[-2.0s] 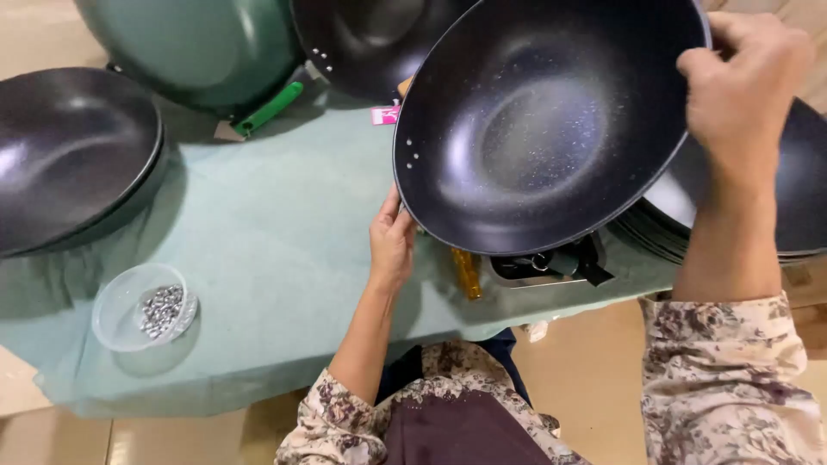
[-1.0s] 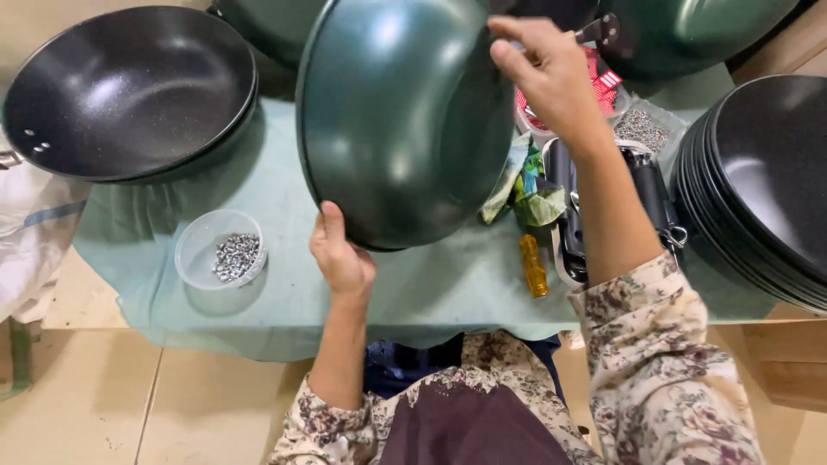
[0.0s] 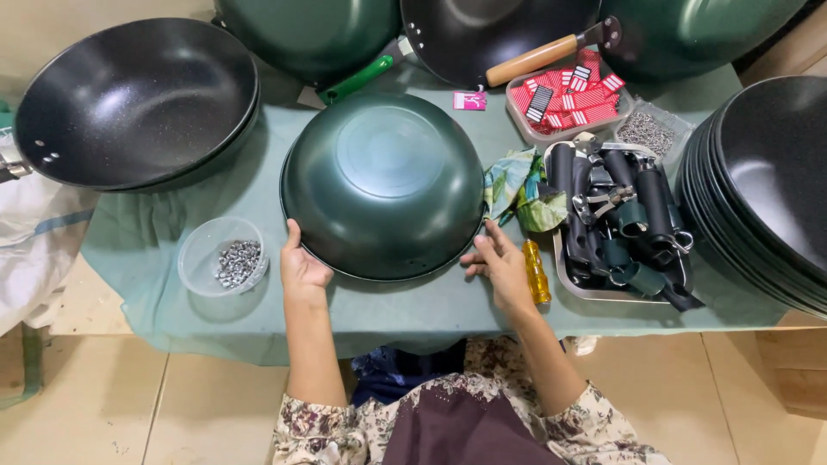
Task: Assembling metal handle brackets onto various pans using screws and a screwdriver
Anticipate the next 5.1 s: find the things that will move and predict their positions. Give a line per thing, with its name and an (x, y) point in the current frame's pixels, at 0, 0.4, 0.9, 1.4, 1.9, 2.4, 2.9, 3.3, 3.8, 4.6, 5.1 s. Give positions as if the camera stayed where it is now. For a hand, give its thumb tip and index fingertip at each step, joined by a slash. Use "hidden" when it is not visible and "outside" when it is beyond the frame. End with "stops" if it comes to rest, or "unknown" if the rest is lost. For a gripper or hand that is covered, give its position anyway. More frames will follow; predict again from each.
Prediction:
green wok with black interior: (382, 185) (403, 181) (406, 172) (406, 165) (413, 155) (417, 158) (414, 164) (426, 161) stops
leaf-patterned rag: (525, 191) (525, 191) (525, 191) (529, 170) (526, 182) (529, 200) (529, 204) (532, 207) (531, 205) (524, 219) (524, 219)
left hand: (291, 210)/(315, 210) (306, 193)/(324, 195) (367, 255)/(377, 255) (372, 250)/(376, 252) (390, 237)/(391, 235) (405, 241)/(405, 237) (384, 247)/(386, 243) (388, 243)/(391, 239) (408, 257)/(392, 245) (483, 247)/(491, 228) (596, 227)/(596, 193)
right hand: (481, 237)/(489, 224) (478, 240)/(474, 238) (477, 234)/(475, 239) (512, 212)/(521, 184) (512, 207)/(509, 191) (503, 234)/(501, 205) (502, 241)/(503, 213) (501, 243)/(508, 217) (498, 246)/(507, 219) (540, 232)/(539, 218) (614, 205)/(609, 187)

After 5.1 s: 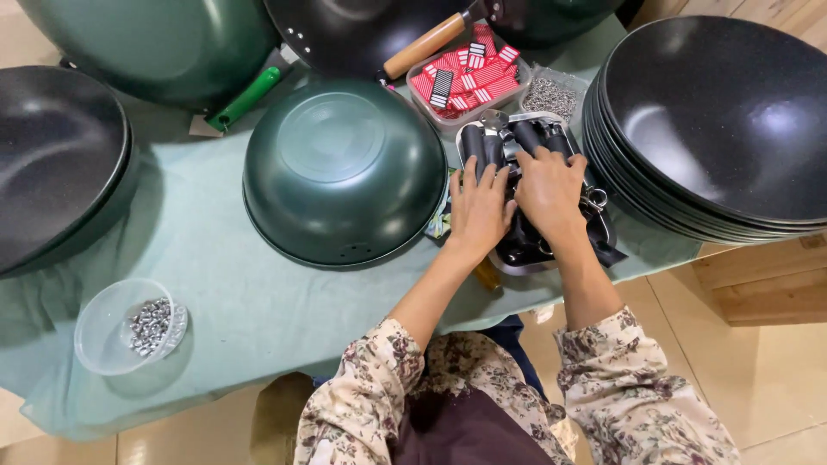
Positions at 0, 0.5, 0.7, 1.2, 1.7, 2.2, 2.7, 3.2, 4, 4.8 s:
chrome handle bracket: (507, 164) (497, 155) (423, 156) (342, 155) (318, 161) (339, 157) stops
round clear tub of fasteners: (129, 327) (129, 327) (129, 327) (129, 327) (129, 327) (137, 322) (223, 279) (229, 280) (223, 279) (211, 271)
left hand: (514, 201)/(506, 168) (496, 189)/(487, 155) (416, 181)/(404, 144) (316, 166)/(309, 142) (169, 252)/(168, 236) (106, 357)/(87, 347) (208, 330)/(154, 302) (218, 328)/(170, 300) (203, 321)/(161, 295) (213, 260)/(206, 239)
right hand: (527, 176)/(520, 159) (509, 139)/(501, 123) (441, 145)/(436, 128) (347, 162)/(352, 147) (262, 205)/(251, 192) (145, 333)/(133, 336) (230, 310)/(202, 279) (241, 314)/(220, 297) (243, 296)/(241, 299) (221, 247)/(203, 234)

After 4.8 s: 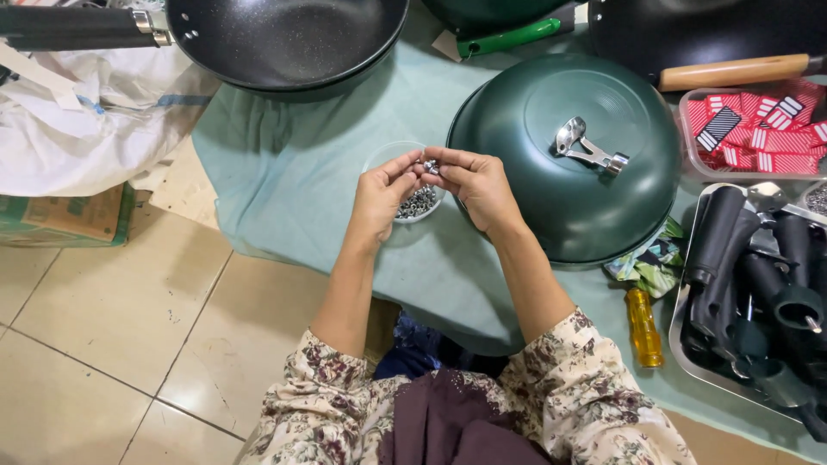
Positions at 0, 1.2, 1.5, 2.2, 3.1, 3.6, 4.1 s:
handful of screws and nuts: (430, 167) (438, 162) (440, 162) stops
left hand: (412, 175)/(415, 152) (408, 186)/(412, 182) (406, 180)/(411, 183) (423, 196)/(419, 185) (401, 157)/(410, 138) (385, 157)/(402, 133) (389, 155)/(389, 129)
right hand: (437, 170)/(428, 149) (444, 167)/(434, 144) (446, 167)/(436, 144) (450, 165)/(439, 145) (455, 158)/(444, 138) stops

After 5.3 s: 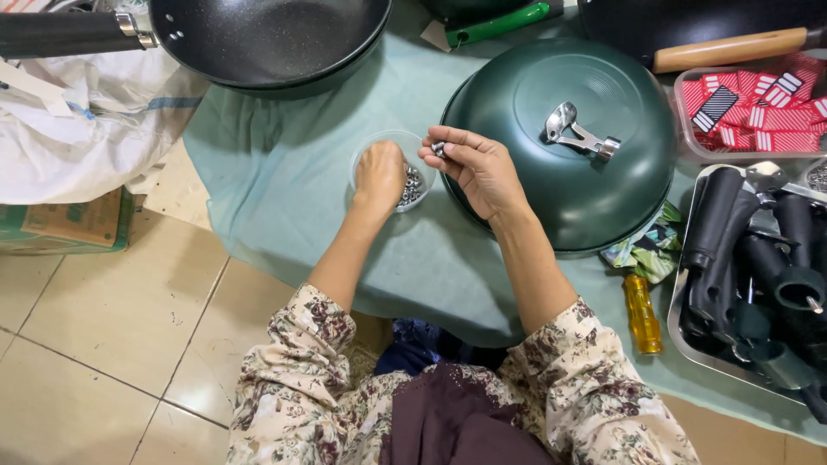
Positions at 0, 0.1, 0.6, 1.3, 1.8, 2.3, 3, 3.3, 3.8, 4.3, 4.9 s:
chrome handle bracket: (578, 132) (578, 132) (578, 132) (578, 132) (578, 132) (578, 132) (578, 132) (578, 132) (578, 132) (578, 132) (604, 135)
round clear tub of fasteners: (394, 172) (394, 172) (394, 172) (394, 172) (394, 172) (273, 161) stops
handful of screws and nuts: (438, 149) (439, 148) (445, 142) (445, 146) (445, 148) (440, 153) (522, 221) (557, 249) (614, 296) stops
left hand: (399, 167)/(400, 167) (400, 169)/(399, 168) (409, 137)/(406, 136) (457, 139)/(478, 127) (356, 187)/(337, 157) (234, 179)/(228, 164) (558, 269)/(574, 256) (590, 292)/(610, 273) (591, 292)/(608, 276) (508, 267)/(507, 249) (503, 225)/(505, 220)
right hand: (445, 147)/(433, 130) (445, 146)/(433, 130) (450, 140)/(442, 122) (477, 132)/(455, 131) (454, 131)/(437, 123) (451, 133)/(432, 127) (585, 278)/(577, 269) (595, 294)/(585, 282) (604, 300)/(606, 282) (629, 209)/(635, 186) (590, 172)/(603, 154)

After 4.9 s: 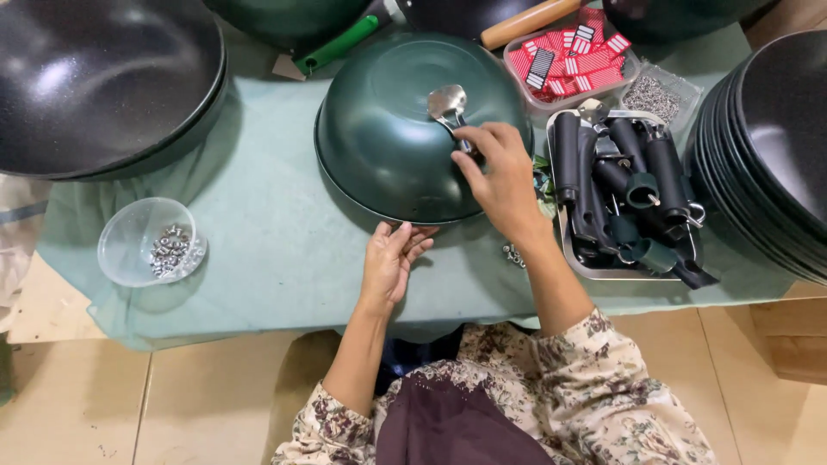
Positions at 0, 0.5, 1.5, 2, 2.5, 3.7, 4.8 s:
chrome handle bracket: (452, 116) (455, 195) (440, 208) (439, 208) (436, 210) stops
left hand: (407, 222)/(408, 217) (418, 199)/(432, 193) (433, 203)/(436, 183) (432, 203)/(435, 185) (435, 202)/(435, 185) stops
right hand: (456, 151)/(458, 132) (442, 236)/(448, 216) (430, 244)/(426, 221) (428, 242)/(425, 218) (426, 244)/(424, 220) (431, 246)/(431, 222) (501, 248)/(500, 244)

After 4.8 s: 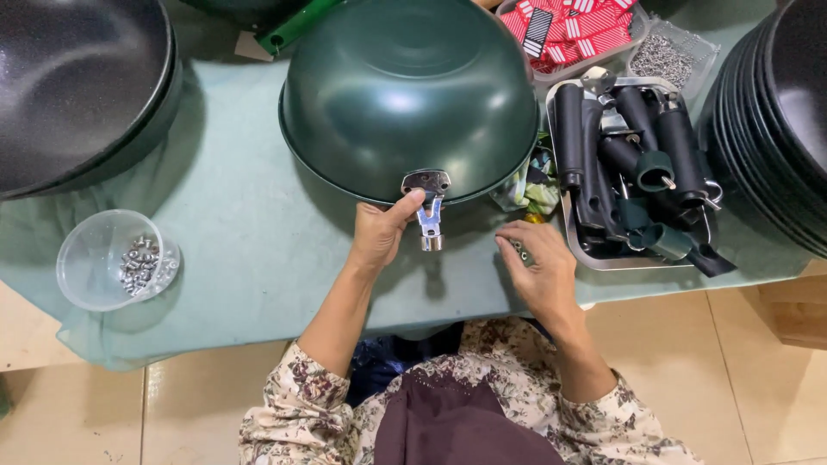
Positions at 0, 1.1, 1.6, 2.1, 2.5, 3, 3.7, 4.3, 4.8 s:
right hand: (498, 238)/(497, 233) (438, 184)/(433, 162) (438, 181)/(434, 153) (441, 185)/(438, 156) (442, 178)/(437, 157) (443, 171)/(435, 157) (462, 160)/(447, 154) (528, 240)/(524, 225) (513, 249)/(520, 246)

